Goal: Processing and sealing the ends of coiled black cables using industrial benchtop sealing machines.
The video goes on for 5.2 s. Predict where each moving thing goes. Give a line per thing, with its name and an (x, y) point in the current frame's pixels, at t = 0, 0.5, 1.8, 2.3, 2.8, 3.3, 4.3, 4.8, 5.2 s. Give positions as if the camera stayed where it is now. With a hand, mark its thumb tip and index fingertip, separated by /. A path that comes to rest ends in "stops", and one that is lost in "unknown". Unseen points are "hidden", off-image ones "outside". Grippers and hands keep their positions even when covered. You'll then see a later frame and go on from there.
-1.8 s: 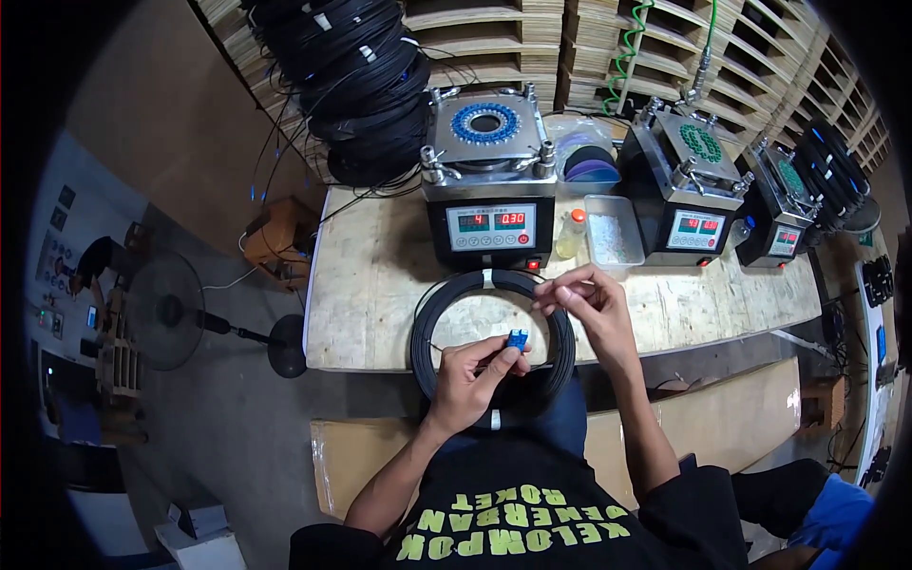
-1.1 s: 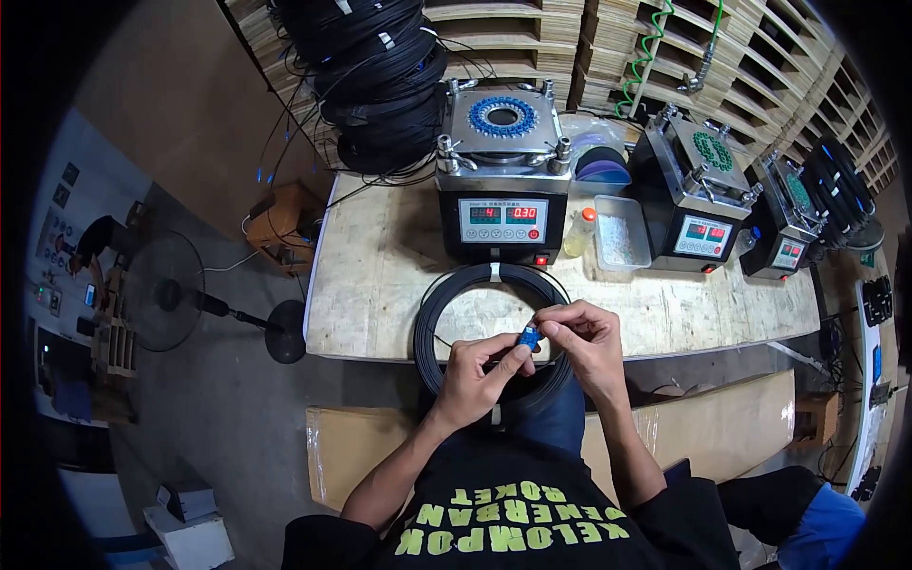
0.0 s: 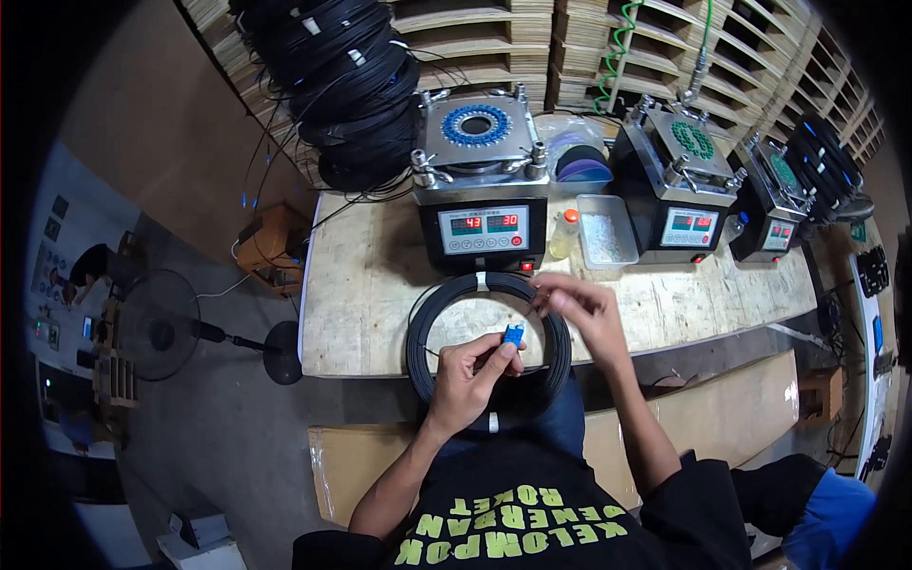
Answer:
right hand: (554, 293)/(541, 282) (610, 243)/(606, 239) (530, 311)/(523, 300) (523, 326)/(517, 316) (522, 337)/(514, 314) (512, 357)/(508, 312) (511, 392)/(505, 387) (516, 406)/(516, 396) (529, 411)/(519, 397)

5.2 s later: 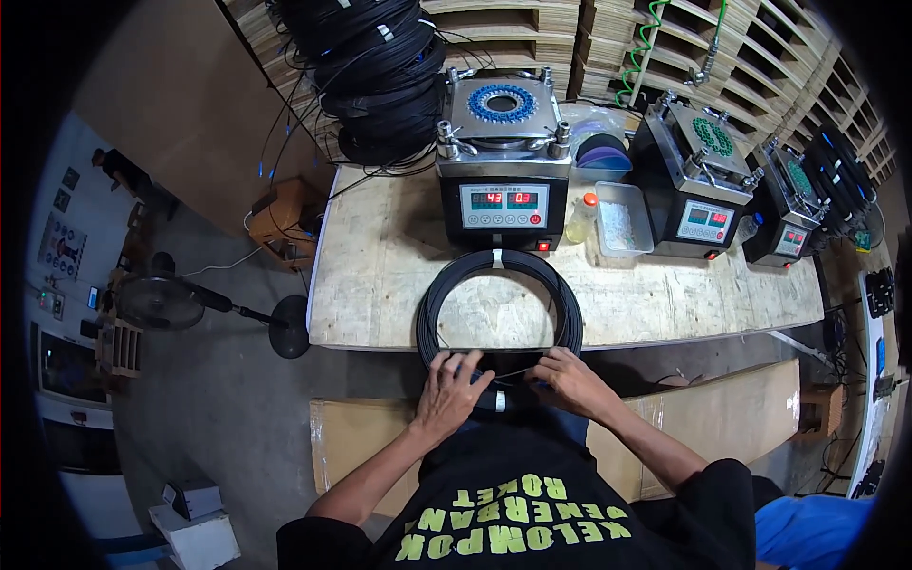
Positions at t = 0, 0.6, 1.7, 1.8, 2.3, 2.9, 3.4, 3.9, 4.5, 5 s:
black cable coil with blue connectors: (499, 329) (499, 330) (404, 300) (389, 294) (369, 282) (377, 276) (376, 268) (370, 257) (363, 251) (362, 245)
left hand: (472, 384)/(483, 369) (483, 411)/(494, 388) (380, 296)/(375, 287) (358, 274)/(355, 271) (331, 251)/(328, 253) (342, 254)/(338, 231) (343, 244)/(339, 225) (338, 229)/(335, 208) (337, 231)/(324, 204) (311, 267)/(303, 273)
right hand: (536, 392)/(527, 377) (535, 400)/(521, 381) (409, 283)/(411, 254) (380, 261)/(390, 239) (385, 242)/(372, 196) (427, 241)/(397, 210) (419, 228)/(404, 200) (412, 235)/(424, 203) (406, 225)/(419, 195) (406, 233)/(424, 222)

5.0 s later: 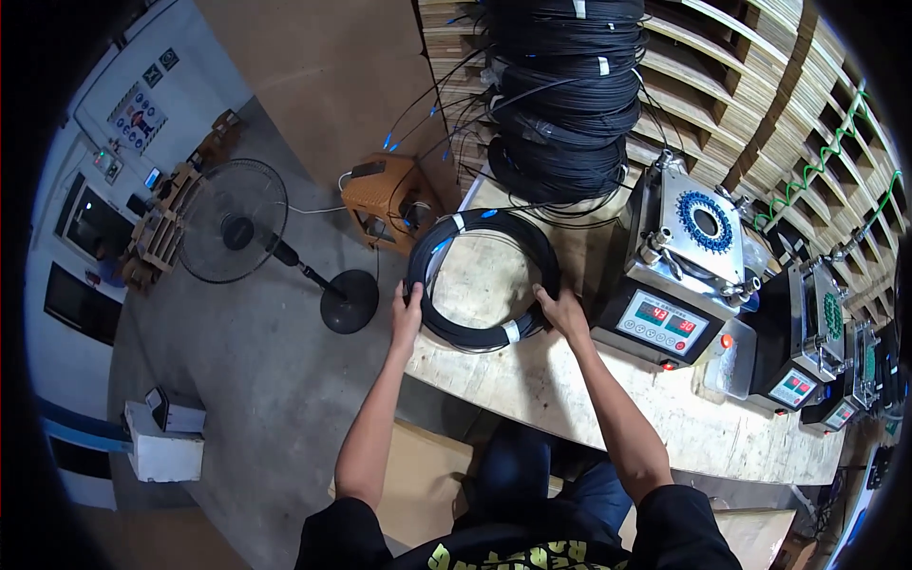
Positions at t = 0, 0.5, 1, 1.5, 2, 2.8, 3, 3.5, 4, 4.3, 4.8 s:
left hand: (419, 281)/(403, 278) (430, 298)/(409, 276) (430, 298)/(413, 273) (448, 263)/(420, 216) (447, 239)/(443, 215) (442, 239)/(438, 219) (445, 244)/(435, 220) (427, 261)/(419, 233) (564, 347)/(565, 342) (700, 405)/(707, 394) (850, 350)/(844, 347)
right hand: (535, 288)/(553, 279) (521, 310)/(541, 310) (518, 308)/(537, 303) (519, 312)/(546, 306) (521, 310)/(533, 302) (521, 305)/(529, 303) (523, 305)/(533, 304) (519, 305)/(539, 300) (621, 345)/(610, 327) (736, 413)/(728, 394) (851, 425)/(849, 410)

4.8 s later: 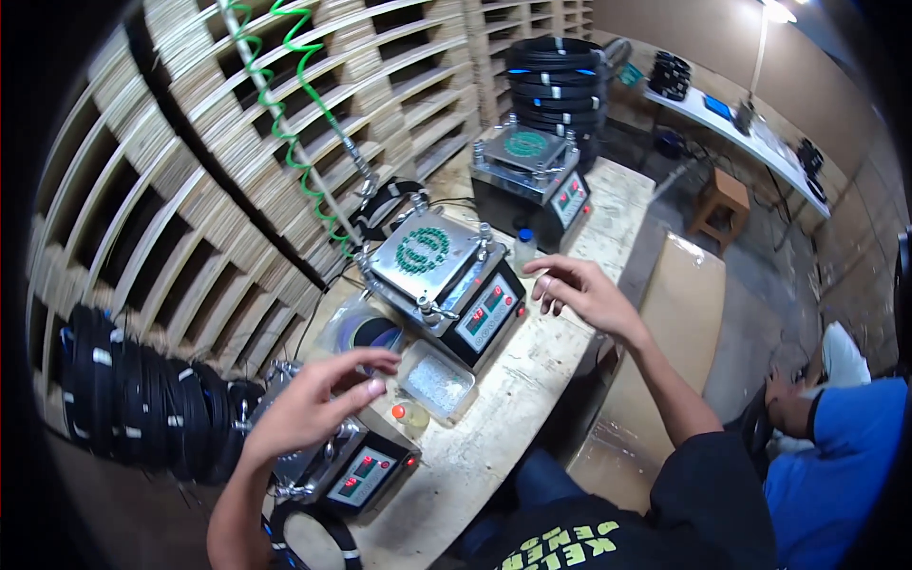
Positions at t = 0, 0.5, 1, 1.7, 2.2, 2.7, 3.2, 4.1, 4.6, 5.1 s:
black cable coil with blue connectors: (556, 53) (556, 53) (558, 53) (553, 54) (559, 50) (578, 67) (574, 75) (616, 166) (576, 191) (541, 184)
left hand: (383, 385)/(395, 360) (464, 140)/(468, 129) (580, 63)/(575, 60) (530, 99)/(523, 95) (594, 53)/(597, 83) (565, 58)/(574, 74) (585, 89)/(584, 94) (622, 152)/(595, 119) (578, 170)/(521, 149) (526, 153)/(480, 148)
right hand: (542, 281)/(525, 273) (631, 160)/(621, 152) (611, 77)/(594, 56) (590, 59)/(576, 44) (581, 57)/(566, 37) (608, 89)/(602, 69) (636, 65)/(627, 65) (640, 132)/(621, 122) (591, 144)/(572, 141) (552, 129)/(533, 131)

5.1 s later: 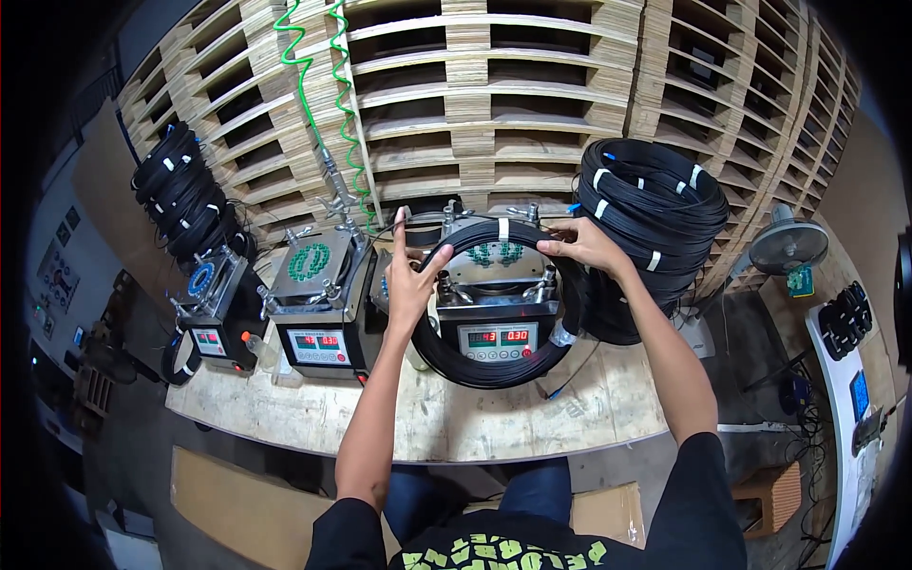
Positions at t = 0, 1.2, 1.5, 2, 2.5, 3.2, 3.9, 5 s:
left hand: (449, 250)/(399, 213) (441, 352)/(467, 332) (443, 349)/(486, 327) (488, 417)/(498, 399) (439, 382)/(444, 371) (477, 338)/(496, 355) (492, 356)/(512, 369) (504, 316)/(508, 309)
right hand: (538, 249)/(543, 239) (552, 391)/(541, 392) (505, 425)/(495, 425) (510, 408)/(504, 402) (563, 381)/(549, 419) (504, 397)/(487, 383) (496, 328)/(484, 332) (511, 336)/(500, 345)

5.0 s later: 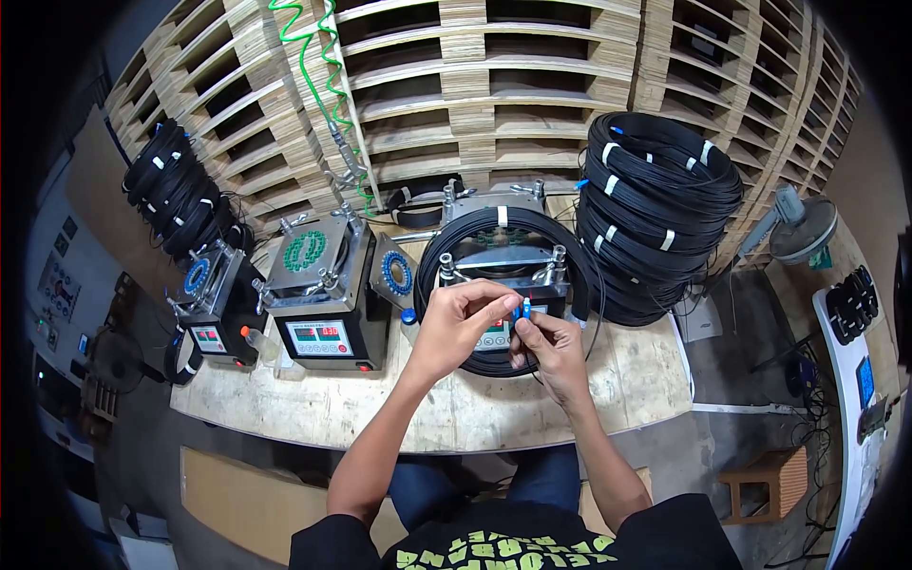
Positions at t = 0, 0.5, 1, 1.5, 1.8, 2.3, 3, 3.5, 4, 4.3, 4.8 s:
black cable coil with blue connectors: (503, 291) (506, 289) (505, 289) (506, 290) (507, 291) (500, 290) (485, 298) (496, 292) stops
left hand: (512, 302)/(516, 294) (523, 308)/(515, 310) (533, 310)/(533, 304) (538, 322)/(543, 311) (533, 302)/(536, 298) (490, 307)/(496, 301) (279, 344)/(279, 344) (262, 338)/(259, 328) (522, 320)/(514, 314) (524, 316)/(515, 320) (419, 288)/(417, 287)
right hand: (520, 322)/(508, 332) (520, 332)/(510, 343) (542, 334)/(528, 342) (535, 338)/(523, 348) (535, 337)/(525, 346) (535, 324)/(521, 321) (541, 311)/(528, 315) (527, 310)/(516, 314) (522, 322)/(525, 300) (522, 325)/(524, 311) (580, 289)/(582, 271)

